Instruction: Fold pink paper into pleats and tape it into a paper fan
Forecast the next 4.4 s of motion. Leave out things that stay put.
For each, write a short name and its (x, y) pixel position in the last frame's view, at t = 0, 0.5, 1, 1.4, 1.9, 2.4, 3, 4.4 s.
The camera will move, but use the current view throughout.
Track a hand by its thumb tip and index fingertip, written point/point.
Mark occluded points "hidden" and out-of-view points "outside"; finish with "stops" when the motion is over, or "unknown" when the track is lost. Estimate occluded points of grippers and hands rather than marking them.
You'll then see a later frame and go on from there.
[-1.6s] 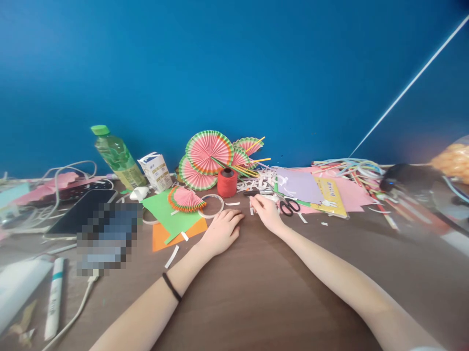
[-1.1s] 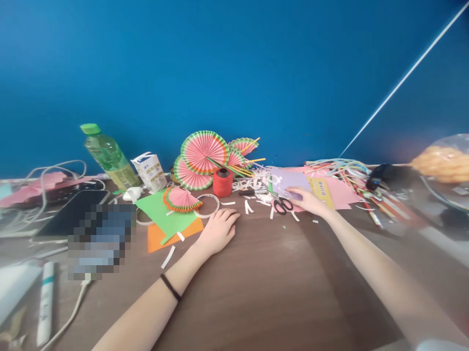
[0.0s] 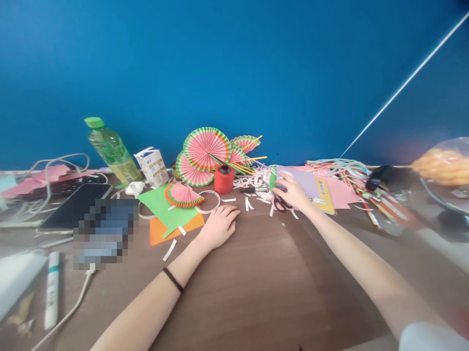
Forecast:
green paper sheet: (277, 183) (284, 185) (291, 178) (288, 174) (251, 210) (244, 241) (227, 256) (224, 248)
left hand: (233, 221)/(240, 213) (232, 222)/(241, 213) (233, 222)/(240, 214) (233, 222)/(240, 213) (232, 221)/(238, 218) (217, 210)/(227, 201) (208, 247)/(215, 239) (221, 295)/(217, 282)
right hand: (274, 189)/(273, 185) (287, 175)/(283, 181) (301, 166)/(300, 170) (301, 158)/(296, 158) (240, 240)/(230, 237) (222, 281)/(213, 269) (245, 230)/(240, 226) (240, 276)/(241, 272)

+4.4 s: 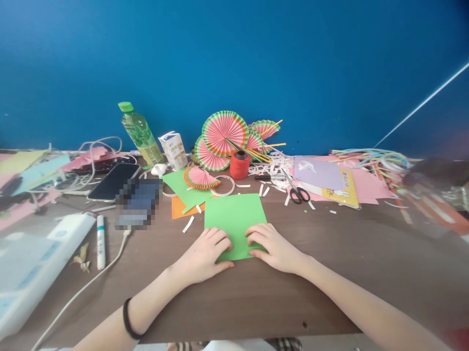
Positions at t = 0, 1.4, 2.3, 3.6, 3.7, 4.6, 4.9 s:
left hand: (231, 265)/(228, 254) (227, 244)/(216, 253) (227, 248)/(217, 255) (214, 253)/(209, 253) (210, 253)/(207, 254) (228, 256)/(225, 255) (226, 251)/(224, 253)
right hand: (250, 252)/(250, 249) (249, 244)/(262, 251) (249, 249)/(263, 254) (255, 252)/(265, 247) (258, 252)/(266, 246) (262, 250)/(267, 250) (259, 254)/(262, 253)

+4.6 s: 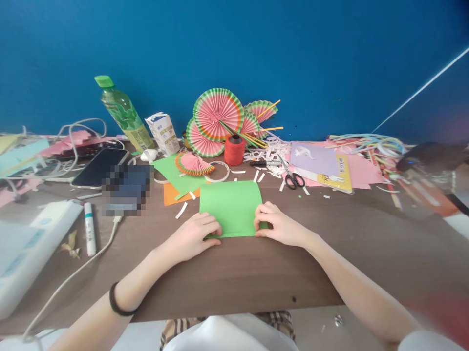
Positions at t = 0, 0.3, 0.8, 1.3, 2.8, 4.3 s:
left hand: (221, 240)/(217, 239) (219, 236)/(217, 238) (217, 229)/(214, 234) (214, 229)/(213, 233) (203, 232)/(222, 236) (203, 226)/(200, 229)
right hand: (255, 234)/(260, 234) (252, 238)/(255, 237) (252, 228)/(258, 230) (251, 229)/(258, 230) (261, 229)/(243, 236) (260, 223)/(258, 221)

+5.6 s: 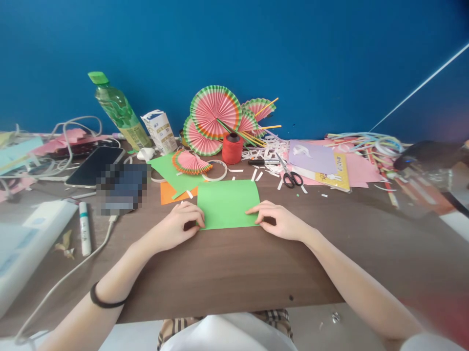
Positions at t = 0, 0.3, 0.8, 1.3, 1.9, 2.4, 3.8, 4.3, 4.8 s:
left hand: (197, 226)/(200, 231) (203, 229)/(200, 229) (202, 220)/(201, 225) (200, 221)/(197, 225) (198, 222)/(219, 220) (200, 224)/(225, 225) (201, 217)/(213, 217) (202, 219)/(226, 220) (196, 222)/(204, 227)
right hand: (263, 223)/(260, 229) (255, 227)/(260, 227) (256, 218)/(261, 224) (254, 218)/(263, 220) (257, 217)/(237, 218) (256, 220)/(235, 226) (255, 213)/(245, 212) (255, 217)/(234, 220) (268, 216)/(260, 224)

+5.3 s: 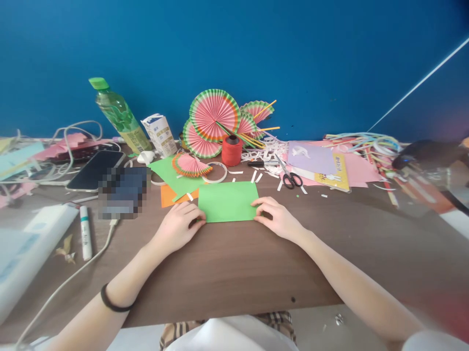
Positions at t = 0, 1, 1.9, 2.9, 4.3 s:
left hand: (203, 220)/(202, 224) (201, 215)/(197, 222) (203, 219)/(225, 218) (206, 212)/(210, 217) (212, 217)/(211, 218)
right hand: (256, 217)/(261, 221) (254, 211)/(260, 218) (254, 214)/(234, 220) (251, 213)/(249, 218) (255, 213)/(257, 213)

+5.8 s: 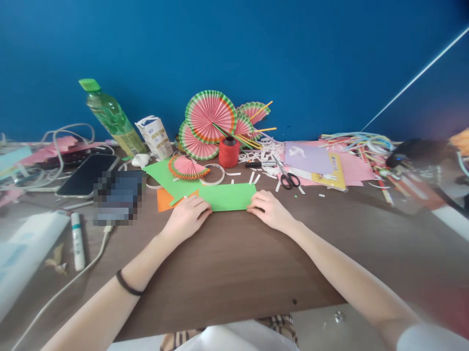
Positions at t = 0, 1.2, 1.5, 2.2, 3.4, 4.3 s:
left hand: (211, 209)/(208, 213) (206, 210)/(222, 211) (209, 211)/(219, 210) (207, 203)/(205, 209) (206, 211)/(225, 207) (213, 206)/(215, 208)
right hand: (248, 209)/(250, 212) (255, 206)/(241, 207) (259, 204)/(247, 206) (251, 200)/(256, 203) (255, 204)/(235, 205) (250, 201)/(250, 206)

